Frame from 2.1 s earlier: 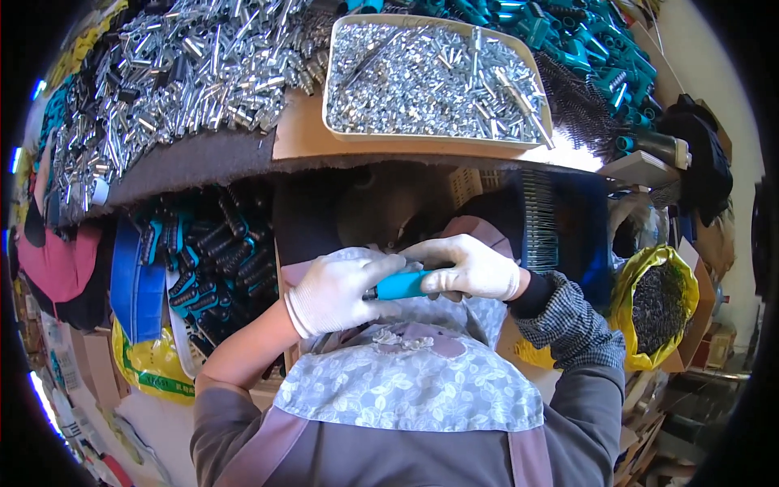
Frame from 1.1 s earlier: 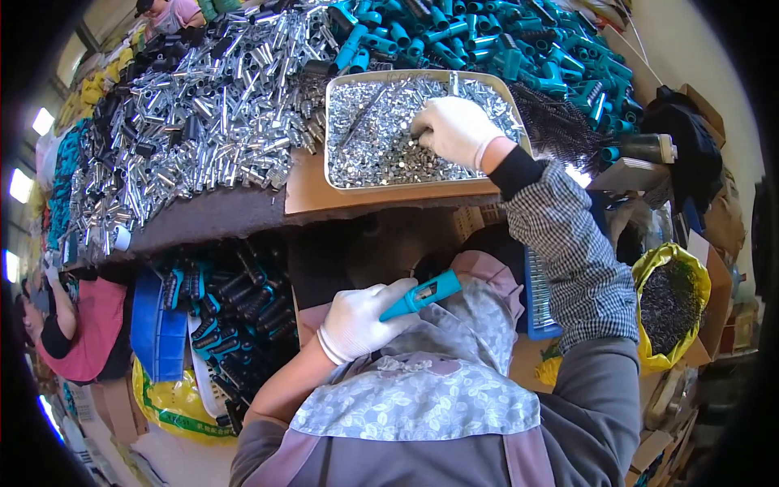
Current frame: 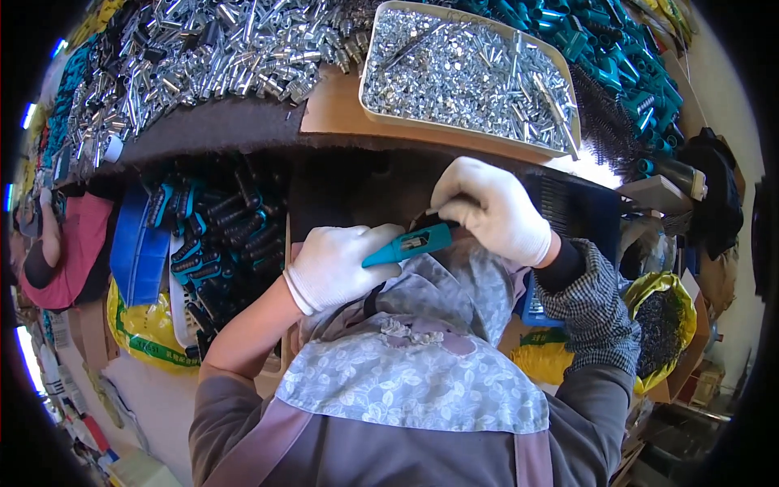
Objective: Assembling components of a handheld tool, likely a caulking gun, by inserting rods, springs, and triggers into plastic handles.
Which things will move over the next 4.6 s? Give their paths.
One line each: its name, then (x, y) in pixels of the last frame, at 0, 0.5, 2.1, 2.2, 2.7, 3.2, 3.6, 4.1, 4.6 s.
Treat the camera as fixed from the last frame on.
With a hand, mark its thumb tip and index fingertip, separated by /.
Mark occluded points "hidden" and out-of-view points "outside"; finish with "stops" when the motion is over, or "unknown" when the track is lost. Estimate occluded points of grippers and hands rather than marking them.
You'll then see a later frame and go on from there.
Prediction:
teal slotted barrel with metal tube: (409, 246) (424, 273) (406, 249) (419, 238) (405, 236) (401, 232) (406, 233) (390, 244) (389, 246)
small metal pin: (418, 228) (421, 208) hidden hidden hidden hidden hidden hidden hidden
left hand: (398, 271)/(399, 236) (420, 290)/(422, 256) (399, 268)/(412, 235) (399, 256)/(410, 221) (393, 260)/(397, 219) (390, 254)/(392, 214) (392, 257)/(395, 217) (386, 258)/(397, 186) (400, 267)/(396, 195)
right hand: (442, 211)/(439, 203) (435, 210)/(426, 200) (414, 246)/(426, 238) (446, 176)/(450, 170) (484, 66)/(483, 64) (480, 73)/(482, 69) (474, 74)/(474, 74) (403, 233)/(406, 223) (419, 253)/(400, 230)

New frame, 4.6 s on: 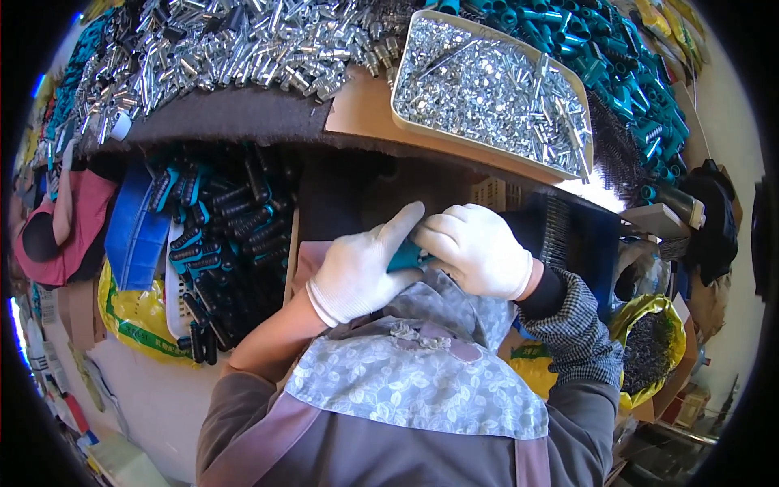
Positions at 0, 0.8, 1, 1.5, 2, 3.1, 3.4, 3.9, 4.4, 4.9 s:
teal slotted barrel with metal tube: (407, 254) (432, 227) (424, 228) (426, 210) (405, 184) (313, 178) (389, 207) (431, 265) (447, 267) (433, 240)
black grip sleeve: outside outside outside outside outside outside (450, 154) (463, 255) (467, 261) (457, 231)
left hand: (414, 275)/(418, 205) (409, 257)/(420, 216) (403, 259)/(408, 215) (408, 240)/(404, 204) (396, 221)/(400, 187) (299, 191)/(322, 177) (377, 227)/(387, 207) (463, 284)/(451, 230) (464, 289)/(468, 245) (460, 261)/(452, 214)
right hand: (435, 263)/(419, 239) (474, 122)/(478, 116) (478, 109)/(485, 106) (505, 102)/(505, 97) (401, 205)/(412, 198) outside (443, 160)/(440, 121) (476, 255)/(477, 218) (594, 160)/(601, 160) (559, 200)/(557, 186)

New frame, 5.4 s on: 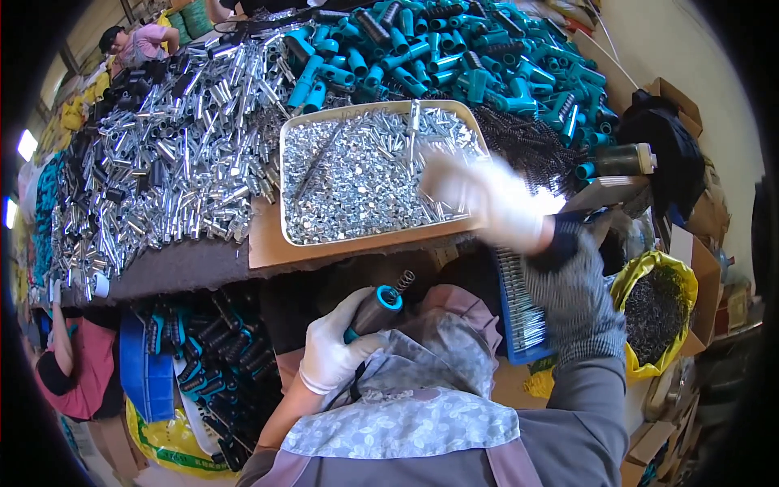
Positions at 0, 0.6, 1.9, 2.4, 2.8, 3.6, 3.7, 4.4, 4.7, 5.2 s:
teal slotted barrel with metal tube: (359, 328) (338, 326) (335, 369) (337, 382) (328, 355) (336, 384) (297, 347) (340, 367) (344, 360) (368, 325)
black grip sleeve: (375, 313) (353, 309) (359, 359) (362, 380) (346, 345) (356, 379) (306, 341) (354, 359) (366, 358) (384, 355)
black coil spring: (404, 282) (381, 277) hidden hidden hidden hidden hidden hidden hidden hidden
teal and black pistol handle: hidden (475, 47) (423, 345) (420, 333) (413, 328) (418, 354) (352, 314) (368, 357) (416, 348) (397, 373)
left hand: (395, 340)/(372, 292) (371, 339)/(349, 292) (359, 385)/(356, 342) (343, 402)/(363, 380) (336, 365)/(332, 348) (338, 381)/(338, 364) (330, 361)/(324, 345) (354, 367)/(346, 355) (341, 366)/(335, 350) (241, 192)/(239, 181)
right hand: (438, 185)/(423, 151) (492, 51)/(489, 31) (418, 362)/(391, 336) (409, 379)/(382, 379) (453, 285)/(414, 264) (411, 307)/(384, 289) (403, 332)/(378, 310) (379, 349)/(361, 337) (360, 333)/(361, 316) (358, 351)/(353, 332)

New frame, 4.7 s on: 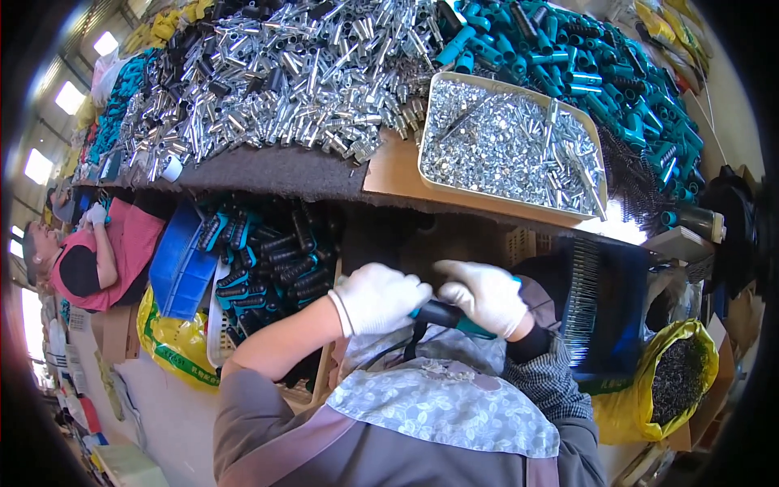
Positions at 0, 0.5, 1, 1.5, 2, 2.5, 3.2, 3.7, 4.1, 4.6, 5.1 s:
teal slotted barrel with metal tube: (416, 310) (456, 281) (446, 283) (454, 285) (468, 307) (468, 308) (471, 303) (465, 302) (470, 304) (471, 303) (492, 293)
black grip sleeve: (439, 314) (462, 315) (457, 320) hidden hidden hidden hidden hidden hidden hidden (469, 310)
teal and black pistol handle: (489, 319) (467, 337) (470, 347) (527, 306) (520, 300) (520, 297) (536, 303) (539, 302) (539, 301) (537, 299) (451, 306)
stepped metal nozzle: hidden (366, 117) (371, 115) (401, 251) (426, 290) (418, 297) (429, 290) (411, 286) (417, 288) (424, 291) (548, 235)
left hand: (412, 315)/(411, 297) (361, 122)/(361, 112) (367, 119)/(373, 112) (408, 248)/(406, 243) (408, 306)/(423, 297) (410, 316)/(432, 303) (415, 316)/(426, 298) (409, 299)/(413, 278) (413, 309)/(427, 302) (422, 309)/(433, 290) (428, 350)/(439, 272)
right hand: (445, 287)/(447, 273) (440, 303)/(438, 284) (435, 302)/(429, 264) (439, 297)/(445, 257) (450, 313)/(446, 293) (449, 318)/(443, 297) (448, 313)/(449, 289) (447, 312)/(450, 288) (449, 313)/(452, 289) (451, 314)/(451, 289) (510, 289)/(491, 278)

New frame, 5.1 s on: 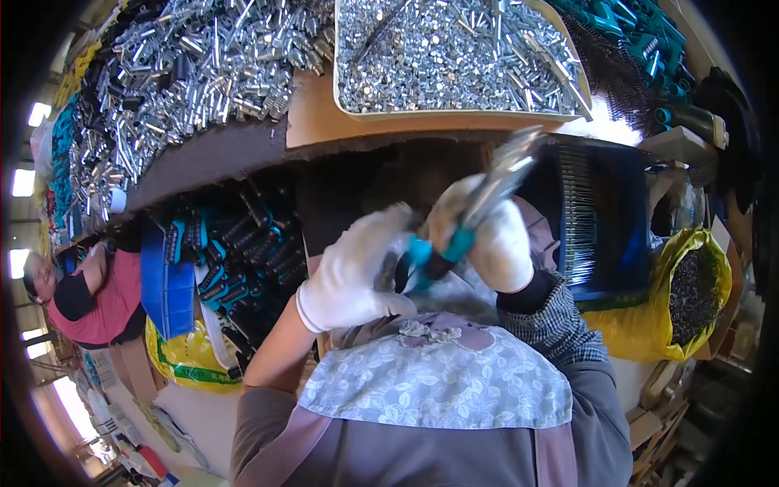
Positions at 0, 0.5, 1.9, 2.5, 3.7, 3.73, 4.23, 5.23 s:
teal slotted barrel with metal tube: (463, 237) (443, 204) hidden hidden (191, 310) (188, 314) hidden hidden
black grip sleeve: (438, 264) hidden hidden hidden (173, 319) (172, 322) hidden hidden
teal and black pistol handle: (414, 264) (419, 250) hidden hidden (139, 351) (142, 347) (221, 287) hidden
left hand: (407, 313)/(395, 220) (408, 261)/(411, 222) (437, 230)/(429, 219) (439, 228)/(432, 220) (153, 358)/(144, 338) (154, 354)/(144, 338) (240, 300)/(233, 305) (229, 30)/(232, 29)
right hand: (484, 228)/(459, 217) (424, 192)/(422, 193) (422, 188)/(416, 185) (426, 188)/(422, 182) (460, 187)/(446, 189) (459, 189)/(445, 191) (446, 207)/(436, 209) outside

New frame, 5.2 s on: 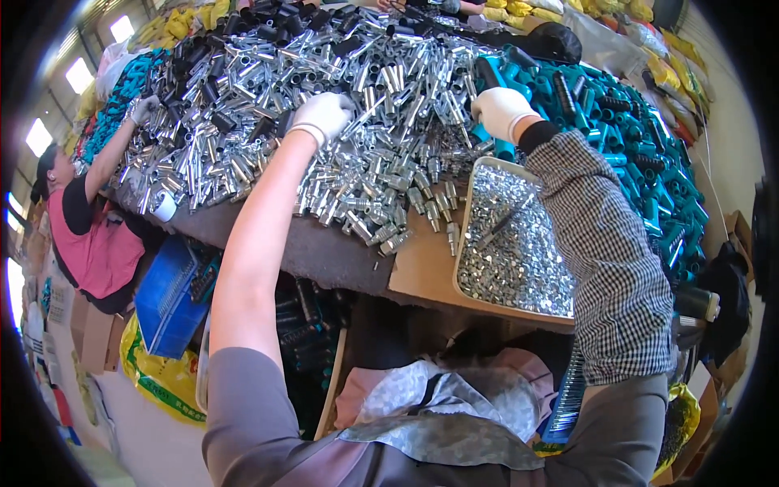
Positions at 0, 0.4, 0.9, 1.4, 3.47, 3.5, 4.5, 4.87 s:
slotted steel tube: hidden hidden (321, 269) hidden (467, 412) (469, 410) (473, 380) (428, 367)
steel piston rod: hidden hidden hidden hidden hidden hidden (529, 392) (472, 388)
wide wire spring: hidden hidden hidden hidden hidden hidden (501, 361) (455, 338)
left hand: (346, 115)/(346, 113) (331, 140)/(327, 125) (274, 248)/(300, 243) (455, 391)/(464, 358) (465, 420)/(479, 404) (465, 418)/(478, 401) (467, 400)/(469, 364) (434, 384)/(425, 348)
right hand: (478, 115)/(475, 118) (379, 93)/(378, 90) (347, 131)/(352, 115) (449, 391)/(449, 360) (540, 401)/(541, 379) (557, 390)/(558, 376) (541, 393)/(541, 379) (478, 397)/(468, 380)

